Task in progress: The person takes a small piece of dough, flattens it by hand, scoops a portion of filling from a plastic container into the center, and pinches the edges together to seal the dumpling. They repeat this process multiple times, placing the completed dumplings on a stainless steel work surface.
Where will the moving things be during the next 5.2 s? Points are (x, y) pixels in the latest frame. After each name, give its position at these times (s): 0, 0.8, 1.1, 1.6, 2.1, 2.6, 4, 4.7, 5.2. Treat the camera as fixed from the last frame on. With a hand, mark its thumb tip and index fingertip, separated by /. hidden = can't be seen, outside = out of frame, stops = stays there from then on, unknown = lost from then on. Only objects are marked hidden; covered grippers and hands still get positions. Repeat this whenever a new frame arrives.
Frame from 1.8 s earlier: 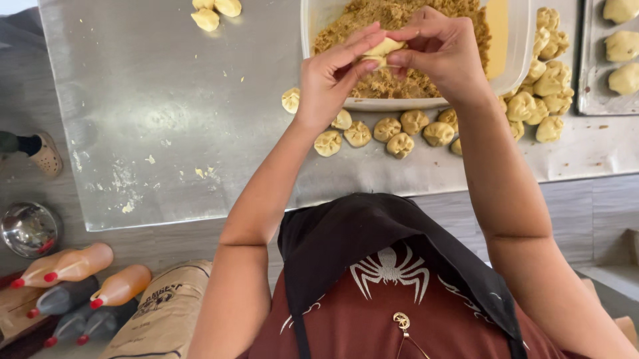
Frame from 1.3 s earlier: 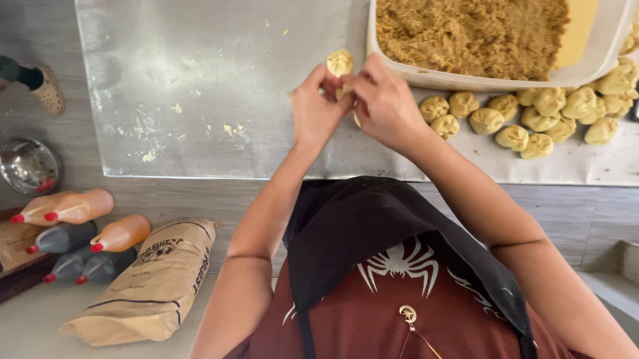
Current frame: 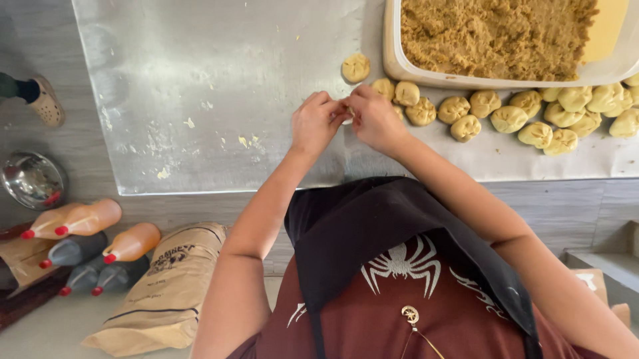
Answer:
yellow dough dumpling: (348, 115) (362, 118) (355, 114) stops
yellow dough dumpling: hidden outside (289, 13) (400, 111) outside outside outside outside outside
left hand: (348, 116)/(341, 112) outside (282, 15)/(286, 8) (393, 114)/(393, 101) (344, 10)/(335, 1) outside outside outside outside
right hand: (355, 120)/(343, 105) (356, 120)/(353, 120) (356, 107)/(351, 97) (405, 104)/(410, 96) (432, 18)/(419, 13) (347, 29)/(341, 7) outside outside outside

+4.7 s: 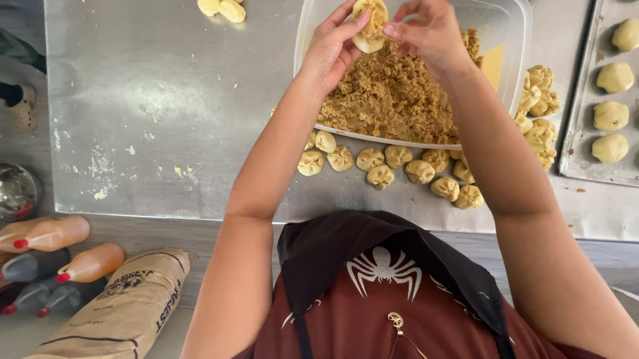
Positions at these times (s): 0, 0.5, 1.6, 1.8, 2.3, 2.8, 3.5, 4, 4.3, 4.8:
yellow dough dumpling: (369, 25) (378, 46) (324, 124) (319, 139) (310, 164) (319, 163) (367, 179) (329, 182) stops
yellow dough dumpling: hidden hidden hidden hidden hidden hidden hidden (254, 49) (306, 121) (377, 162)
left hand: (366, 16)/outside (376, 45)/(383, 25) (320, 126)/(310, 120) (308, 152)/(301, 133) (307, 175)/(303, 161) (314, 173)/(316, 168) (264, 39)/(254, 23) (246, 51)/(254, 46) (305, 127)/(312, 110) (364, 169)/(362, 159)
right hand: (388, 26)/(388, 8) (385, 33)/(391, 27) (335, 138)/(318, 118) (317, 168)/(304, 149) (313, 172)/(308, 166) (317, 177)/(317, 166) (364, 181)/(365, 179) (369, 165)/(368, 152) (315, 125)/(317, 107) (395, 145)/(401, 141)

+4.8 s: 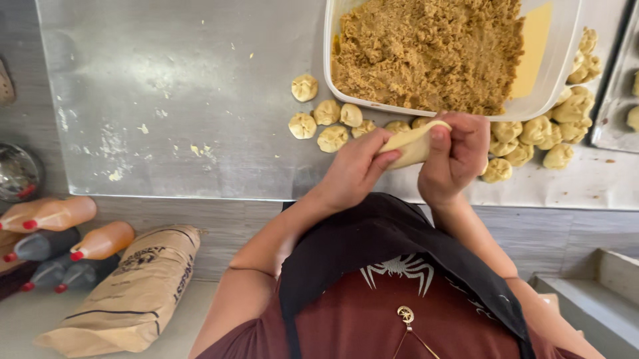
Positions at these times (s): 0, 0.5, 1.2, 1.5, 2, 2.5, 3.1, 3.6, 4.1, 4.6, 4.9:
yellow dough dumpling: (411, 145) outside outside outside outside outside outside (373, 8) (380, 16) (390, 38) (392, 32)
left hand: (395, 152)/(393, 140) outside outside outside outside outside outside outside (386, 17)/outside (382, 38)/(402, 14) (381, 33)/(398, 5)
right hand: (434, 126)/(441, 121) (424, 20)/outside (336, 107)/(310, 45) (319, 102)/(299, 44) (296, 74)/(306, 58) (299, 83)/(305, 65) (396, 32)/(392, 28) (383, 30)/(390, 15) (407, 9)/outside (403, 28)/(411, 20) (409, 25)/(419, 16)

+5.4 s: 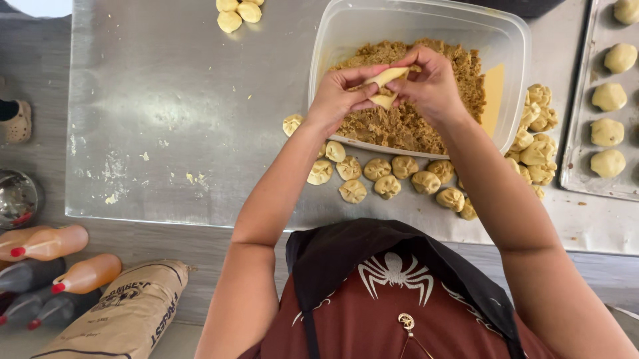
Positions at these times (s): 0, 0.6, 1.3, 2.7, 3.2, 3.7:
yellow dough dumpling: (385, 86) (393, 92) (301, 140) (308, 172) (302, 177) (330, 189)
left hand: (376, 83)/(384, 66) (387, 116)/(388, 67) (304, 141)/(295, 127) (290, 181)/(304, 159) (259, 118)/(264, 111) (271, 43)/(258, 31)
right hand: (392, 79)/(397, 67) (395, 116)/(405, 69) (315, 159)/(299, 137) (305, 173)/(305, 165) (304, 185)/(304, 181) (338, 192)/(337, 189)

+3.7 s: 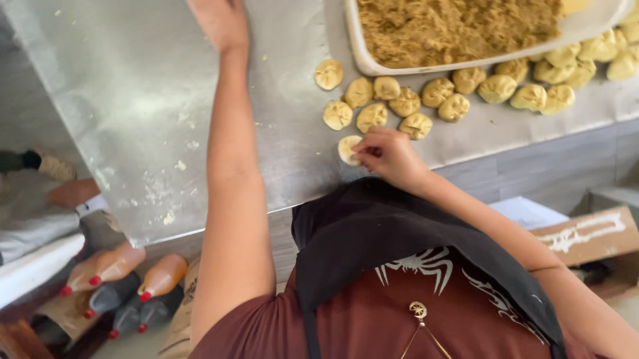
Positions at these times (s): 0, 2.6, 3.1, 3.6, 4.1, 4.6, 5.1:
yellow dough dumpling: (350, 150) (457, 128) stops
right hand: (360, 154)/(357, 150) outside outside outside outside outside outside

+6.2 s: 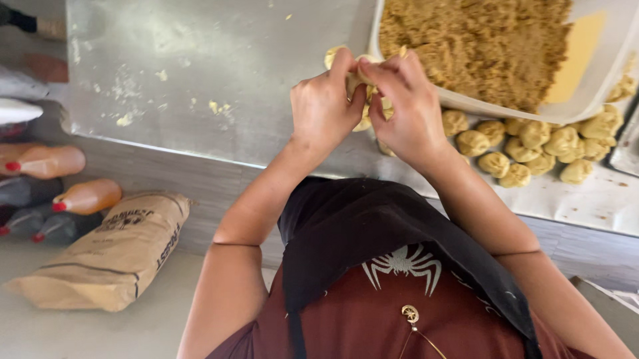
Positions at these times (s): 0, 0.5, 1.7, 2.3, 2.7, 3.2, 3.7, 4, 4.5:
yellow dough dumpling: (358, 78) (322, 117) (329, 126) (331, 127) (326, 125) (334, 120) (334, 126) (334, 127) (330, 135)
left hand: (364, 82)/(354, 63) (319, 131)/(319, 112) (325, 127)/(322, 115) (325, 134)/(330, 115) (322, 129)/(325, 115) (322, 136)/(332, 109) (330, 131)/(328, 117) (329, 132)/(328, 124) (327, 138)/(323, 131)
right hand: (378, 95)/(364, 62) (327, 130)/(320, 122) (322, 144)/(327, 121) (329, 134)/(333, 123) (327, 138)/(330, 117) (334, 126)/(345, 115) (335, 136)/(337, 120) (340, 132)/(338, 127) (333, 142)/(333, 138)

